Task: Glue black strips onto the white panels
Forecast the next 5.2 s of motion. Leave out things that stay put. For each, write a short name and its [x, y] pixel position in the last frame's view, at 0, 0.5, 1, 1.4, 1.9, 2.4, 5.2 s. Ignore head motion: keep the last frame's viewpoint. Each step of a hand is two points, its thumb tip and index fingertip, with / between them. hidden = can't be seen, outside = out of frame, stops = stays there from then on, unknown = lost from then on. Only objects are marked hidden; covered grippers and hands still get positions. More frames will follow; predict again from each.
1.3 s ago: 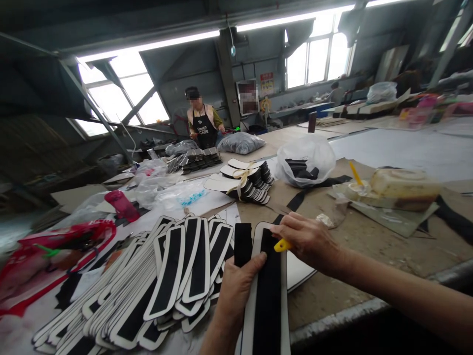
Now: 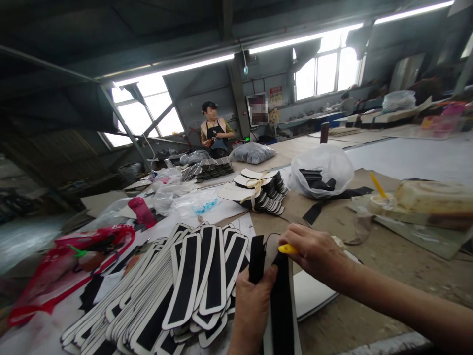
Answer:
white panel with black strip: [281, 306] [283, 325] [299, 327] [309, 346] [312, 284] [304, 289] [265, 288]
yellow-handled glue brush: [299, 249] [311, 243] [340, 246] [337, 254] [374, 260] [364, 263] [321, 253]
bundle of black strips: [256, 260] [256, 263] [270, 267] [281, 271] [240, 311] [241, 308] [191, 327]
left hand: [277, 263]/[277, 263] [280, 269]/[278, 265] [300, 278]/[293, 269] [299, 279]/[297, 279] [250, 307]/[253, 315] [261, 301]/[256, 305] [216, 306]/[201, 296]
right hand: [283, 247]/[283, 247] [305, 244]/[304, 244] [315, 262]/[315, 250] [319, 268]/[333, 269] [341, 247]/[354, 254] [339, 260]/[356, 274] [300, 256]/[313, 263]

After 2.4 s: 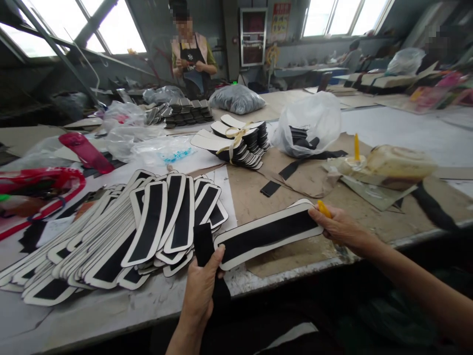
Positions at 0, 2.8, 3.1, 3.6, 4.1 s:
white panel with black strip: [268, 235] [230, 235] [233, 240] [251, 231] [243, 217]
yellow-handled glue brush: [328, 215] [294, 205] [302, 208] [311, 207] [295, 191]
bundle of black strips: [205, 250] [142, 271] [152, 266] [172, 253] [171, 237]
left hand: [225, 245]/[220, 247] [173, 252]/[159, 242] [183, 251]/[171, 250] [193, 246]/[191, 237] [176, 229]/[179, 224]
right hand: [308, 212]/[317, 223] [272, 207]/[282, 214] [279, 210]/[286, 216] [291, 201]/[285, 206] [273, 197]/[275, 202]

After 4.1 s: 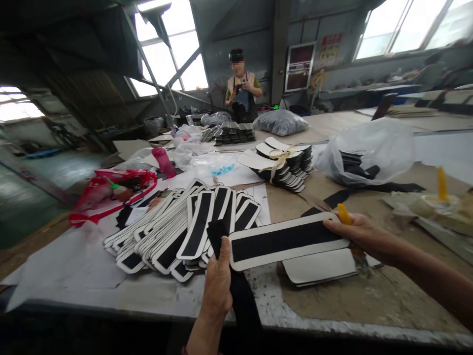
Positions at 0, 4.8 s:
yellow-handled glue brush: [349, 225] [462, 182]
right hand: [321, 226]/[322, 231] [446, 179]/[445, 183]

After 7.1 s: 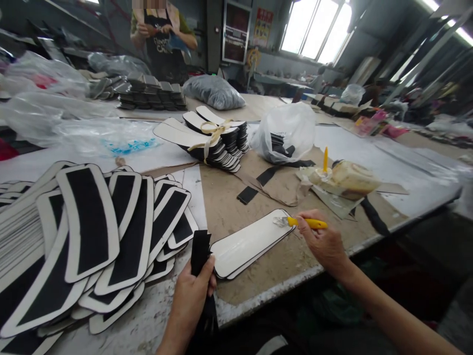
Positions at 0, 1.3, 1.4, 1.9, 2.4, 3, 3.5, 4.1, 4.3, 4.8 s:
yellow-handled glue brush: [302, 223] [282, 249] [306, 240] [273, 275] [275, 302] [282, 298] [285, 295] [333, 257] [300, 261] [238, 237]
bundle of black strips: [200, 256] [200, 257] [200, 257] [193, 290] [230, 309] [245, 309] [231, 305] [184, 302] [191, 266] [196, 255]
single black strip: hidden hidden hidden hidden hidden hidden [254, 288] [311, 242] [290, 284] [251, 258]
left hand: [217, 256]/[211, 268] [217, 256]/[213, 266] [217, 255]/[212, 263] [216, 287]/[227, 295] [260, 309]/[269, 341] [268, 323]/[279, 331] [256, 311]/[267, 333] [218, 302]/[212, 297] [216, 265]/[210, 266] [217, 260]/[212, 272]
right hand: [300, 220]/[298, 219] [281, 248]/[277, 247] [299, 238]/[295, 236] [252, 273]/[250, 276] [245, 301]/[252, 306] [253, 297]/[261, 304] [259, 280]/[264, 283] [308, 242]/[313, 251] [278, 269]/[293, 278] [227, 247]/[236, 252]

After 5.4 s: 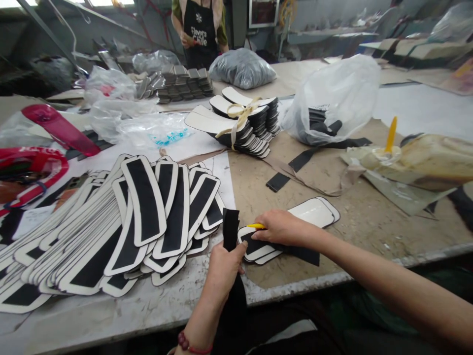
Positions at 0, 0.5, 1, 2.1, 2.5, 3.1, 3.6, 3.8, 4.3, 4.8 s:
white panel: [290, 223] [290, 223] [290, 223] [286, 229] [299, 230] [297, 249] [288, 262] [290, 263] [296, 266] [294, 266]
yellow-handled glue brush: [265, 227] [333, 208] [328, 207] [339, 209] [386, 218] [391, 235] [379, 247] [377, 250] [383, 250] [378, 250]
bundle of black strips: [231, 234] [230, 234] [231, 234] [232, 236] [219, 238] [205, 254] [203, 256] [203, 259] [206, 265] [201, 267]
single black strip: [281, 247] [281, 231] [279, 230] [285, 228] [298, 227] [296, 241] [282, 255] [285, 257] [291, 259] [289, 258]
left hand: [249, 242]/[242, 252] [250, 242]/[241, 260] [250, 241]/[242, 257] [249, 245]/[244, 255] [243, 245]/[231, 239] [228, 256]/[223, 263] [232, 261]/[224, 262] [232, 264]/[228, 268] [237, 270]/[231, 276] [236, 266]/[229, 262]
right hand: [255, 238]/[260, 236] [318, 211]/[323, 215] [310, 212]/[316, 210] [321, 207]/[332, 207] [347, 207]/[356, 208] [355, 222]/[357, 218] [341, 234]/[350, 242] [344, 236]/[346, 243] [346, 237]/[356, 247] [341, 238]/[347, 245]

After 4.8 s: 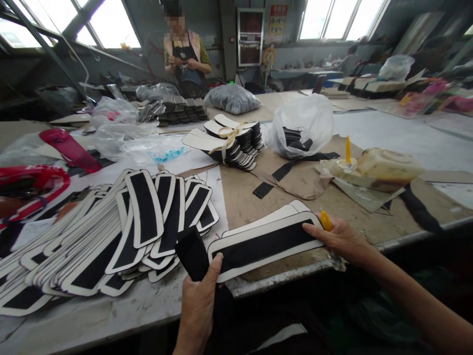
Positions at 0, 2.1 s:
white panel: [266, 246] [241, 242]
yellow-handled glue brush: [330, 233] [294, 228]
bundle of black strips: [193, 256] [165, 264]
single black strip: [266, 246] [243, 241]
left hand: [222, 253]/[217, 254] [188, 259]/[184, 243]
right hand: [304, 226]/[311, 233] [276, 213]/[283, 219]

